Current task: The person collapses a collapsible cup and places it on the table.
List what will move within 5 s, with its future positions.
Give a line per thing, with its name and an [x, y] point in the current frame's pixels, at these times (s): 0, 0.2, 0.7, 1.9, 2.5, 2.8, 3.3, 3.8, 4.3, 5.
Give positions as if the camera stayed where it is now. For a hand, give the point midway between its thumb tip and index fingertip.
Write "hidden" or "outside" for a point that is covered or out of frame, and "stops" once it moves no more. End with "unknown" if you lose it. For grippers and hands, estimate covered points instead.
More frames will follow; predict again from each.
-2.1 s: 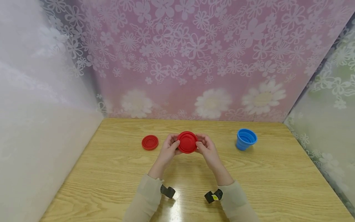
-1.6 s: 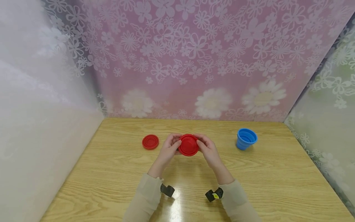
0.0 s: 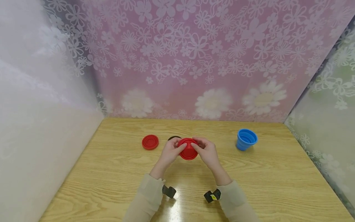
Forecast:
red collapsible cup: [188, 149] [188, 149] [188, 149] [191, 145] [189, 142] [189, 143] [190, 141] [190, 142] [193, 142] [201, 139]
left hand: [190, 143] [190, 143] [190, 144] [188, 143] [186, 140] [186, 141] [185, 140] [186, 140] [188, 140] [196, 137]
right hand: [195, 141] [195, 141] [196, 142] [200, 138] [201, 140] [201, 140] [203, 139] [203, 140] [206, 139] [213, 135]

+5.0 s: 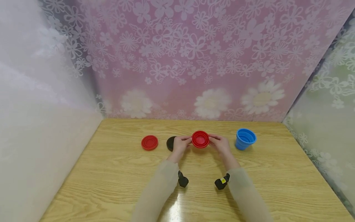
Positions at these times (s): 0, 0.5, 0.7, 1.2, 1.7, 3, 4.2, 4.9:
blue collapsible cup: [245, 139] [245, 139] [245, 139] [245, 139] [245, 139] [247, 139] [222, 135] [188, 144]
left hand: [196, 137] [198, 140] [198, 141] [199, 142] [198, 140] [241, 136] [216, 132] [183, 137]
right hand: [212, 135] [213, 138] [213, 139] [213, 139] [216, 139] [261, 141] [234, 137] [201, 139]

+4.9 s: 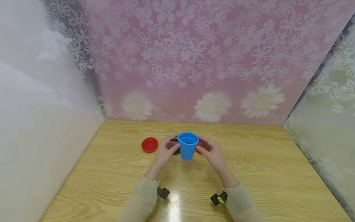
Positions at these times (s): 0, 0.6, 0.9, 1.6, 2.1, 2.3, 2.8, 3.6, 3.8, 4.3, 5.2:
blue collapsible cup: [188, 146] [186, 153] [185, 152] [187, 150] [187, 152] [188, 153] [188, 156] [188, 154] [189, 153] [190, 151] [189, 146]
left hand: [183, 139] [181, 144] [181, 145] [183, 145] [184, 146] [185, 146] [187, 149] [188, 144] [189, 144] [189, 143] [188, 140]
right hand: [201, 142] [197, 144] [197, 146] [198, 146] [197, 146] [196, 145] [195, 148] [197, 147] [198, 146] [199, 145] [201, 143]

